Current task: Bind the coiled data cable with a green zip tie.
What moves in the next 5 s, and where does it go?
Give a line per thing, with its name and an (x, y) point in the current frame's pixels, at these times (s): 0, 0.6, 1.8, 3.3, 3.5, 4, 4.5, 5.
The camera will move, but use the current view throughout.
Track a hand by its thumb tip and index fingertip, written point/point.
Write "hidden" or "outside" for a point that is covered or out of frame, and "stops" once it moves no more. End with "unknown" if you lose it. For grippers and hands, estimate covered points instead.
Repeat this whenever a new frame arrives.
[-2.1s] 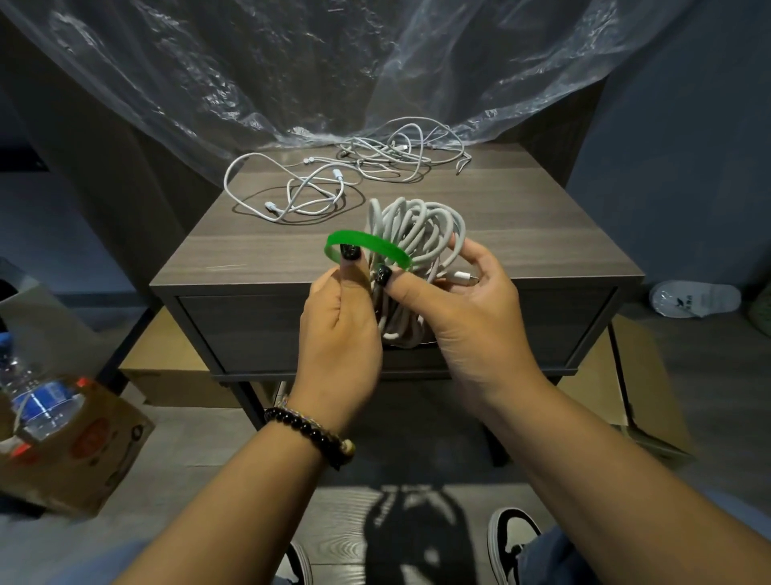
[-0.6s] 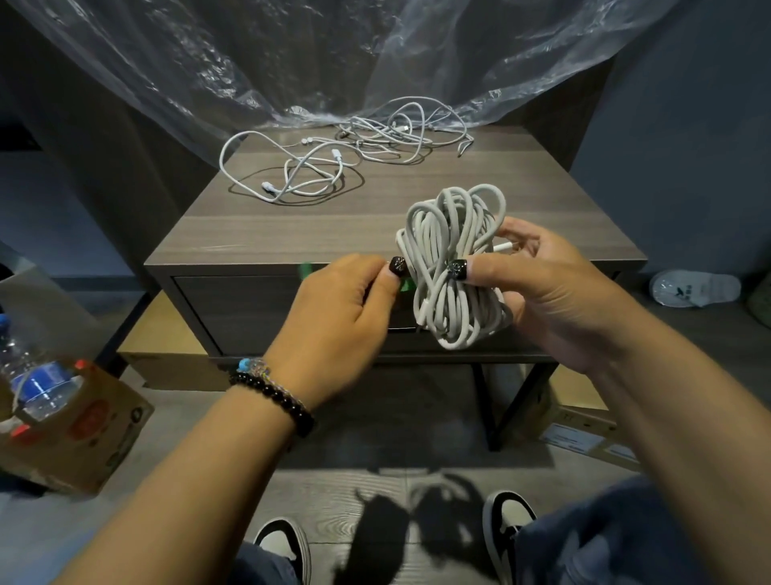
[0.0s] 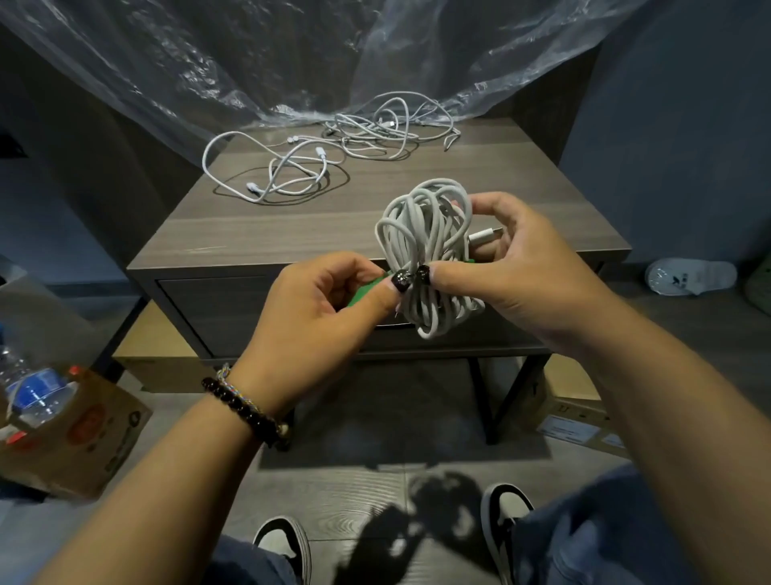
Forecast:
coiled grey-white data cable: (428, 256) (418, 257) (426, 248) (426, 231) (428, 235) (437, 231) (436, 241) (407, 253)
green cable tie: (365, 292) (450, 265) (457, 265) (404, 251) (410, 265) (424, 261) (420, 268) (417, 270)
left hand: (407, 287)/(395, 291) (389, 283)/(388, 298) (379, 290)/(404, 275) (376, 263)/(403, 247) (385, 278)/(410, 259) (400, 279)/(421, 282) (398, 285)/(418, 282) (391, 289)/(410, 288)
right hand: (422, 280)/(441, 209) (409, 283)/(439, 238) (415, 275)/(450, 230) (425, 269)/(425, 218) (429, 276)/(427, 231) (442, 248)/(451, 229) (424, 253)/(439, 227) (425, 258)/(394, 239)

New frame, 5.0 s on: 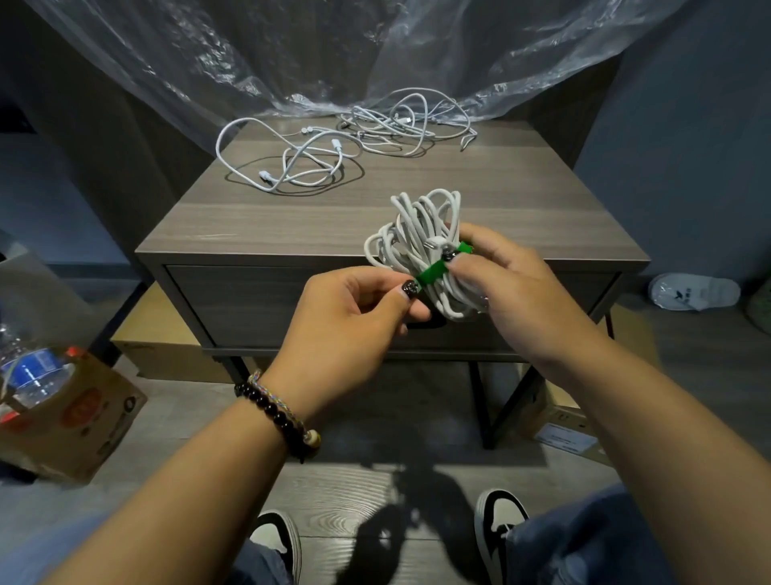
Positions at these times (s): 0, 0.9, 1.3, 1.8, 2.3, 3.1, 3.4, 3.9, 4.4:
coiled grey-white data cable: (428, 251) (442, 224) (441, 224) (445, 219) (433, 220) (391, 227) (408, 226) (399, 227) (398, 221)
green cable tie: (436, 269) (449, 235) (448, 231) (452, 224) (443, 227) (397, 241) (423, 231) stops
left hand: (408, 287)/(428, 288) (411, 282)/(433, 267) (414, 278)/(438, 280) (419, 279)/(437, 273) (411, 272)/(435, 280) (380, 251)/(400, 253) (388, 260)/(407, 259) (396, 258)/(408, 271) (387, 253)/(395, 259)
right hand: (444, 258)/(416, 236) (458, 246)/(463, 198) (451, 244)/(477, 189) (450, 243)/(479, 191) (446, 250)/(468, 193) (437, 263)/(423, 218) (456, 237)/(453, 210) (444, 250)/(445, 218) (431, 256)/(451, 198)

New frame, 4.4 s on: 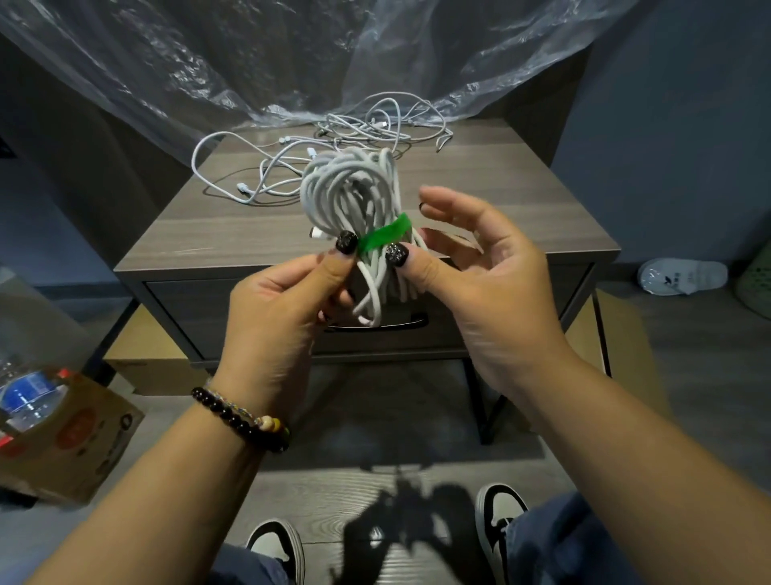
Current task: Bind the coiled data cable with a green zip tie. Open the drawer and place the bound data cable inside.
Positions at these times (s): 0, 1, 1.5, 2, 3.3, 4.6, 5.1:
coiled grey-white data cable: (361, 227) (478, 239) (491, 240) (449, 264) (241, 341) (215, 352) (215, 352)
green cable tie: (384, 234) (469, 230) (467, 250) (467, 274) (196, 359) (213, 362) hidden
wooden drawer with black handle: (371, 328) (379, 315) (379, 337) (370, 377) (365, 505) (374, 504) (377, 479)
left hand: (351, 259)/(364, 263) (378, 325)/(373, 316) (366, 342)/(373, 336) (319, 333)/(320, 298) (179, 392)/(176, 349) (209, 362)/(208, 319) (310, 479)/(322, 335)
right hand: (395, 260)/(413, 202) (482, 212)/(433, 231) (468, 234)/(450, 237) (421, 268)/(437, 252) (201, 341)/(243, 336) (293, 355)/(301, 312) (428, 433)/(430, 365)

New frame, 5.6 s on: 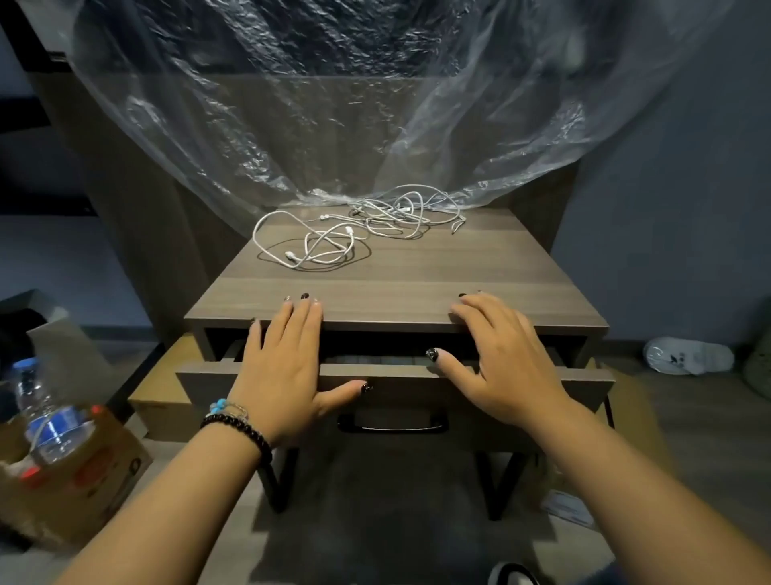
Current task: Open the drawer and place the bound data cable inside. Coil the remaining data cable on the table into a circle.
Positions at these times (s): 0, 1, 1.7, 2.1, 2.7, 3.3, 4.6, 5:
wooden drawer with black handle: (395, 413) (392, 372) stops
thin white data cable: (307, 242) (307, 242) (298, 239) (346, 243) (429, 261) (437, 296) (362, 324) (370, 292)
left hand: (369, 371)/(321, 303) (348, 304)/(329, 267) (303, 293)/(276, 247) (332, 296)/(300, 241) (400, 300)/(383, 259) (349, 254)/(367, 256) (274, 244)/(290, 252) (297, 247)/(317, 241)
right hand: (436, 351)/(449, 313) (386, 309)/(398, 284) (328, 251)/(322, 253) (371, 214)/(360, 208) (450, 270)/(429, 274) (516, 260)/(483, 273) (371, 286)/(353, 297) (379, 298)/(360, 300)

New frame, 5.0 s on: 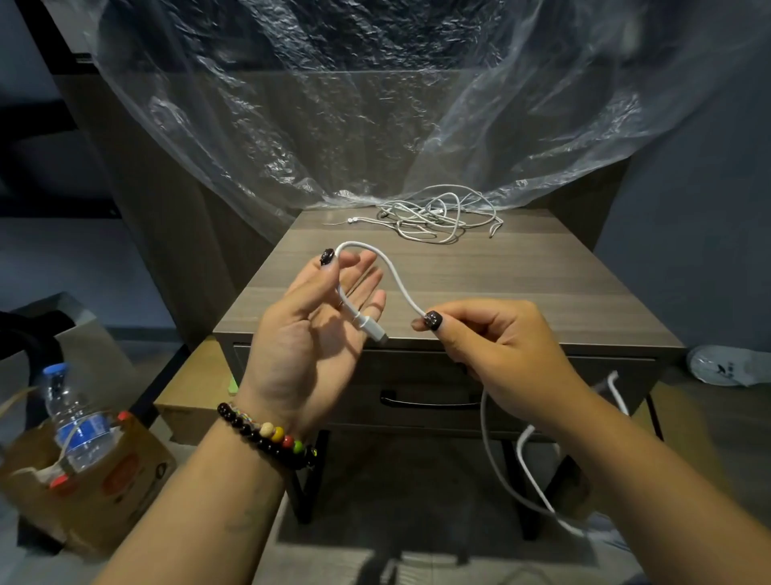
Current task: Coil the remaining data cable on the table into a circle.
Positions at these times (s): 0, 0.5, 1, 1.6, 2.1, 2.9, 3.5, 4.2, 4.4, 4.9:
thin white data cable: (422, 314) (421, 317) (409, 315) (391, 331) (388, 369) (448, 388) (450, 353) (418, 285) (418, 307) (402, 316)
left hand: (342, 265)/(364, 256) (378, 277)/(388, 253) (372, 271)/(388, 255) (351, 267)/(370, 265) (325, 270)/(334, 269) (446, 337)/(467, 357) (447, 335)/(461, 361) (382, 293)/(396, 309) (392, 283)/(447, 306) (379, 272)/(432, 309)
right hand: (431, 319)/(410, 323) (430, 326)/(408, 320) (418, 335)/(408, 357) (409, 351)/(394, 379) (459, 358)/(449, 373) (466, 334)/(458, 326) (471, 324)/(474, 321) (474, 319)/(461, 323) (453, 337)/(438, 331) (443, 351)/(425, 347)

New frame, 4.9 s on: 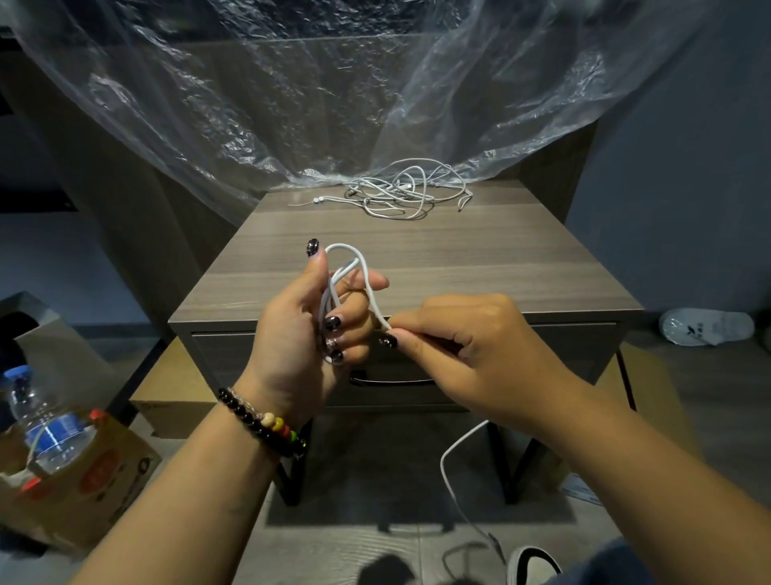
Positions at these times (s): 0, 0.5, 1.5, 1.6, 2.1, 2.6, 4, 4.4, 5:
thin white data cable: (347, 292) (323, 301) (326, 338) (333, 346) (372, 363) (378, 344) (347, 298) (345, 313) (320, 310)
left hand: (325, 248)/(383, 284) (287, 250)/(338, 268) (325, 264)/(339, 297) (343, 276)/(355, 314) (379, 296)/(396, 342) (387, 303)/(397, 335) (365, 277)/(357, 309) (385, 293)/(364, 307) (304, 263)/(339, 275)
right hand: (395, 326)/(379, 323) (387, 341)/(363, 336) (418, 317)/(410, 313) (417, 316)/(407, 308) (427, 305)/(420, 294) (424, 309)/(418, 299) (414, 327)/(387, 304) (397, 362)/(372, 346) (375, 375)/(371, 375)

